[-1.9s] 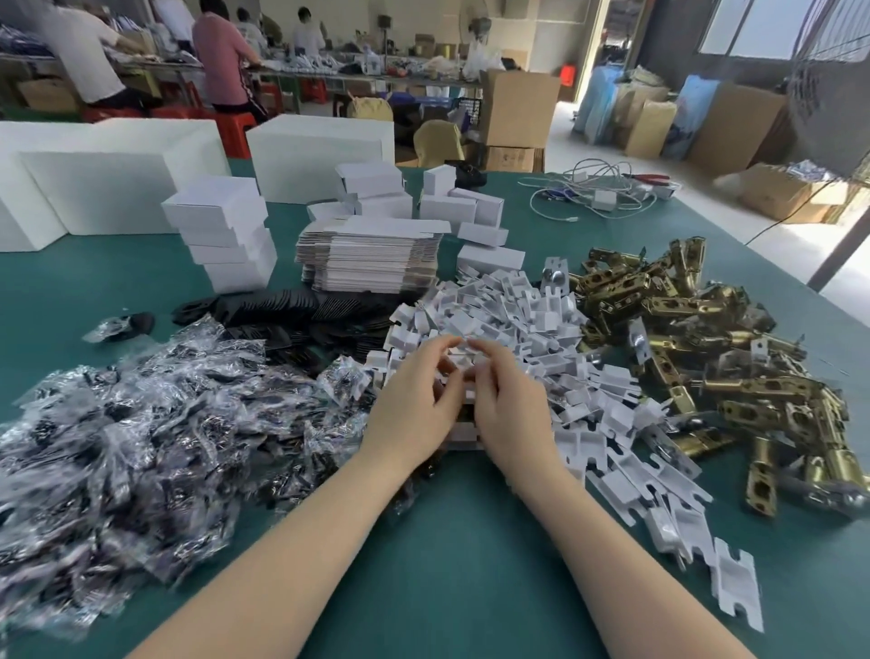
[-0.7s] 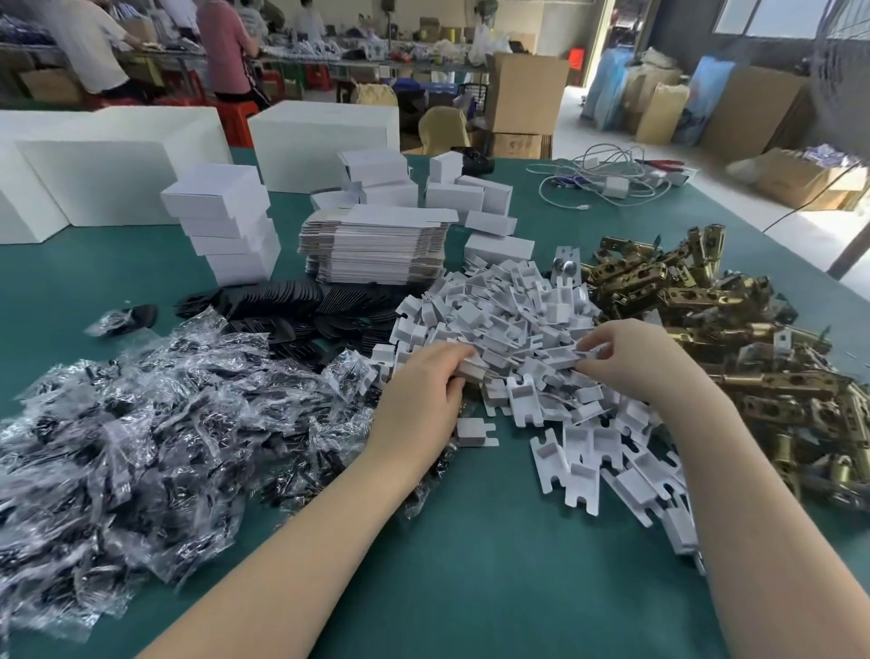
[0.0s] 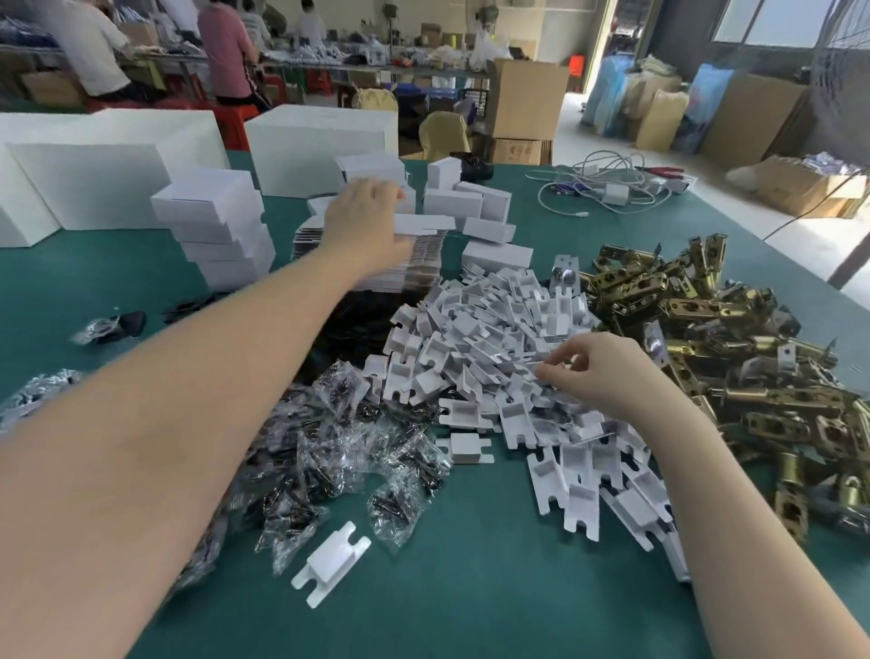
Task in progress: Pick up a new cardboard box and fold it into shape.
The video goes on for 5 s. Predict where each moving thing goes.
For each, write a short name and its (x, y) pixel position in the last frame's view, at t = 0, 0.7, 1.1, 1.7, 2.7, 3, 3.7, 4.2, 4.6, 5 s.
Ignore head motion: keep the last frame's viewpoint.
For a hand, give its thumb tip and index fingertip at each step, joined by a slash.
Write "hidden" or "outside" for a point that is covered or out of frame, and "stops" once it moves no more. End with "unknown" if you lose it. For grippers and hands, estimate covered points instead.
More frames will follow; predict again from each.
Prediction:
white folding cardboard box: (408, 223) (396, 226) (357, 102) (448, 351) (414, 350) (432, 345) (471, 330) (478, 318) (486, 322) (477, 313)
left hand: (405, 236)/(394, 192) (372, 234)/(380, 228) (320, 127)/(321, 112) (411, 346)/(424, 328) (372, 316)/(467, 325) (406, 337)/(460, 342) (456, 371)/(463, 338) (462, 367)/(462, 319) (467, 387)/(465, 313) (454, 379)/(426, 303)
right hand: (530, 366)/(544, 369) (528, 369)/(543, 367) (529, 362)/(538, 364) (513, 385)/(508, 339) (410, 418)/(437, 359) (428, 418)/(464, 355) (473, 382)/(491, 344) (487, 386)/(515, 332) (508, 385)/(538, 327) (511, 388)/(525, 333)

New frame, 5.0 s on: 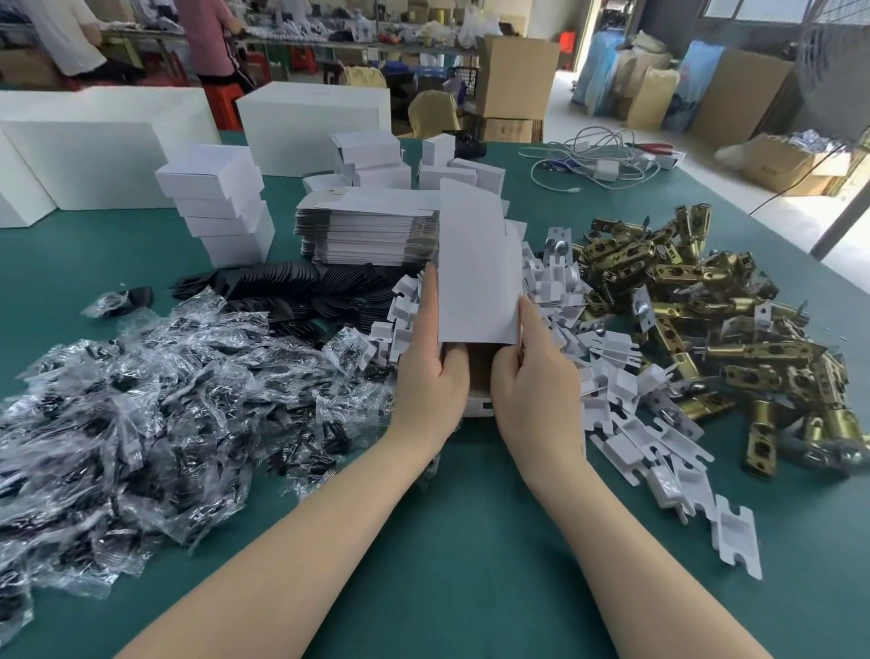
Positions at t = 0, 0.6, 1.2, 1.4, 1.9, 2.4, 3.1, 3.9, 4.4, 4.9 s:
white folding cardboard box: (478, 274) (489, 288) (495, 295) (489, 296) (511, 310) (466, 278) (377, 212) (497, 314) (464, 306) (477, 307)
white plastic part: (359, 499) (359, 499) (359, 499) (359, 499) (359, 499) (359, 499) (325, 475) hidden hidden hidden
left hand: (457, 339)/(429, 268) (455, 358)/(455, 269) (457, 295)/(445, 269) (458, 305)/(467, 288) (479, 336)/(476, 301) (435, 286)/(444, 286) (349, 229)/(355, 231) (464, 311)/(472, 292) (484, 308)/(419, 245) (454, 305)/(478, 274)
right hand: (510, 346)/(522, 296) (519, 338)/(515, 291) (527, 332)/(500, 306) (521, 350)/(497, 314) (534, 316)/(517, 342) (502, 329)/(542, 292) (353, 473)/(342, 460) (529, 318)/(519, 316) (507, 330)/(515, 299) (490, 342)/(517, 294)

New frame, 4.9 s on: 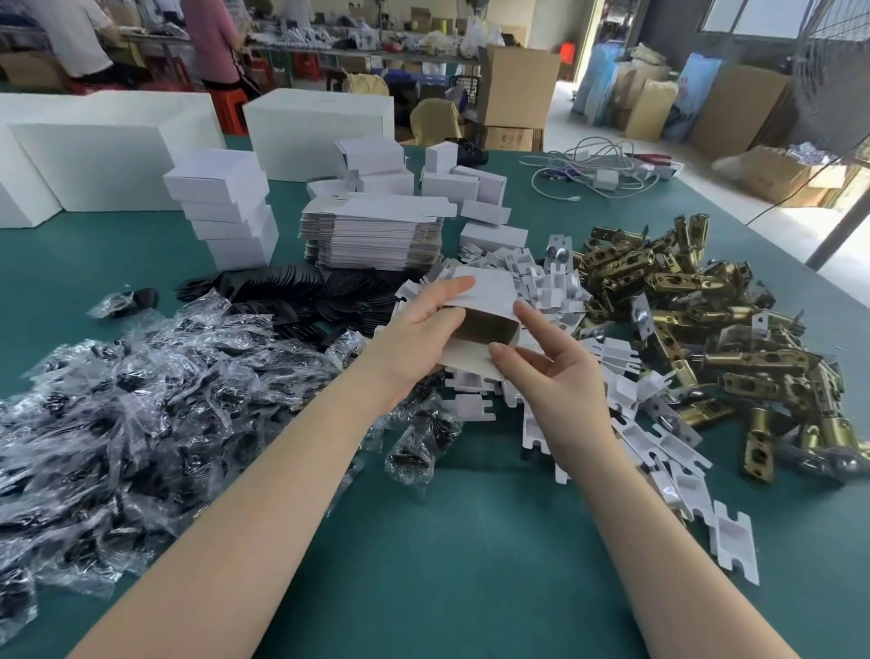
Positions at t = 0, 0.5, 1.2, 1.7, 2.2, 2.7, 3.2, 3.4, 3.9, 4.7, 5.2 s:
white folding cardboard box: (480, 312) (494, 324) (493, 332) (496, 331) (497, 318) (501, 317) (500, 316) (500, 315) (491, 313) (474, 285) (473, 289)
left hand: (457, 310)/(481, 280) (452, 335)/(474, 300) (480, 339)/(478, 318) (482, 334)/(485, 311) (481, 317)/(482, 300) (495, 341)/(492, 311) (491, 338)/(489, 311) (488, 333)/(497, 321) (481, 341)/(489, 333) (460, 328)/(454, 295) (459, 343)/(450, 293)
right hand: (492, 347)/(519, 299) (534, 314)/(519, 297) (511, 343)/(525, 332) (532, 323)/(538, 307) (512, 340)/(508, 332) (525, 334)/(539, 294) (525, 335)/(523, 322) (524, 333)/(517, 329) (516, 337)/(514, 332) (492, 329)/(500, 311) (495, 337)/(505, 300)

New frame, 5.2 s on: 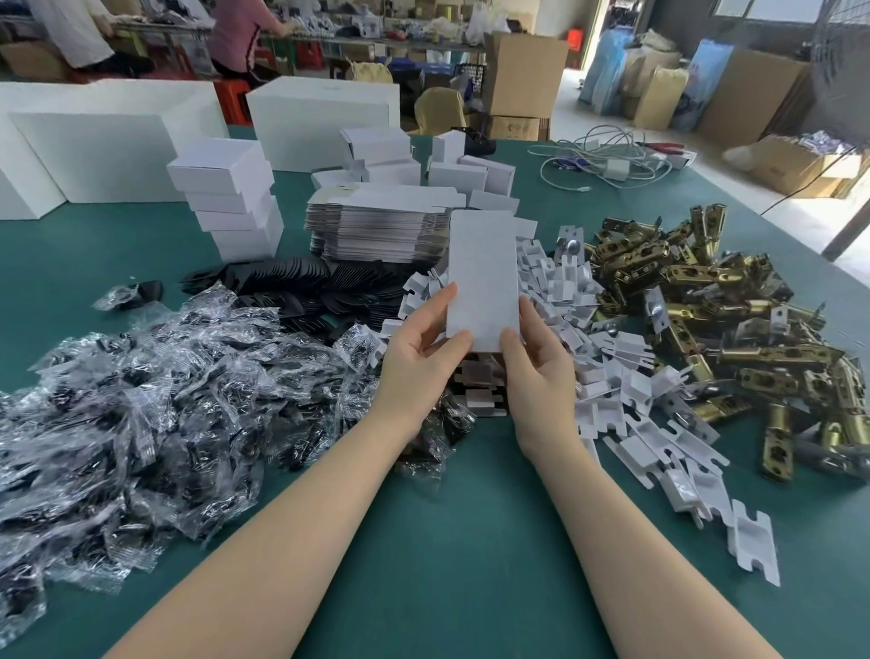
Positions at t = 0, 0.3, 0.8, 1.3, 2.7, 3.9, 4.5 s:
white folding cardboard box: (484, 281) (482, 278) (483, 279) (483, 282) (485, 285) (460, 279) (495, 302)
left hand: (470, 337)/(461, 285) (469, 341)/(458, 284) (467, 334)/(457, 284) (466, 329)/(453, 289) (478, 326)/(464, 291) (473, 299)/(467, 274) (482, 335)/(467, 299)
right hand: (507, 331)/(517, 292) (505, 334)/(519, 295) (507, 330)/(519, 296) (506, 323)/(522, 292) (501, 321)/(516, 302) (533, 322)/(529, 303) (705, 293)/(688, 282)

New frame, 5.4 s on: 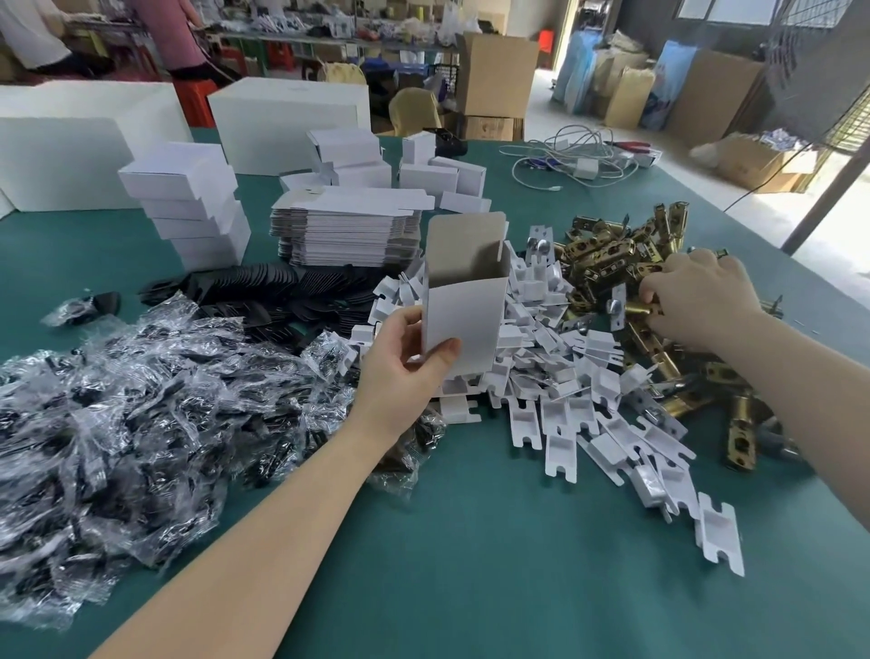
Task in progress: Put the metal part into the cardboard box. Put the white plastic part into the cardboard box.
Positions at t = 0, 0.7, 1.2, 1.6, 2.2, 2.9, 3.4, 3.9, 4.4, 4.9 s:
white folding cardboard box: (465, 307) (468, 312) (457, 308) (466, 313) (463, 313) (460, 312) (459, 312) (459, 312) (444, 302) (437, 298)
brass door latch: (644, 310) (616, 328) (615, 319) (597, 291) (489, 188) (450, 230) (454, 268) hidden hidden hidden
left hand: (454, 340)/(438, 313) (457, 342)/(439, 311) (451, 340)/(433, 310) (455, 342)/(438, 312) (456, 341)/(436, 306) (456, 343)/(435, 310) (456, 344)/(436, 314) (454, 344)/(434, 314) (443, 333)/(424, 308) (436, 332)/(418, 308)
right hand: (649, 310)/(640, 294) (606, 332)/(623, 314) (629, 325)/(636, 314) (612, 271)/(626, 273) (537, 148)/(524, 130) (465, 185)/(450, 162) (456, 255)/(448, 245) (448, 259)/(461, 264) (465, 362)/(489, 350) (481, 359)/(485, 354)

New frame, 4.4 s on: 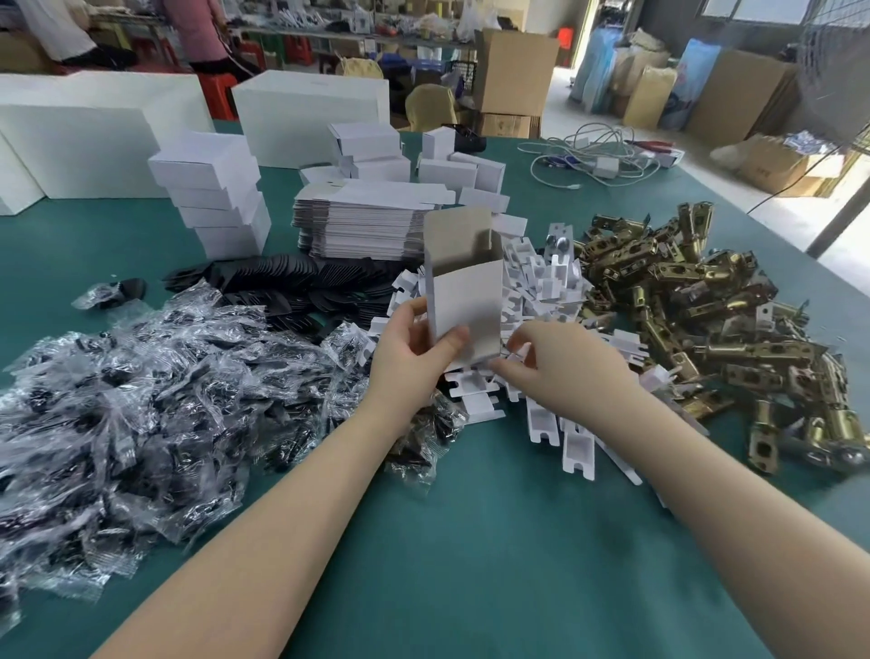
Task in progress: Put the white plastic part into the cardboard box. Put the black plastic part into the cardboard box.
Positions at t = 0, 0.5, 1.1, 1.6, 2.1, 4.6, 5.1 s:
white folding cardboard box: (465, 296) (458, 292) (464, 294) (482, 301) (485, 305) hidden hidden
white plastic part: hidden hidden (493, 378) (560, 255) (517, 258) hidden hidden
left hand: (463, 327)/(445, 302) (456, 325)/(438, 301) (462, 327)/(443, 302) (476, 340)/(463, 304) (477, 343)/(461, 305) unknown
right hand: (484, 356)/(508, 346) (500, 354)/(504, 350) (495, 362)/(495, 368) (579, 233)/(578, 214) (530, 234)/(526, 231) (360, 296)/(355, 284) (349, 267)/(339, 261)

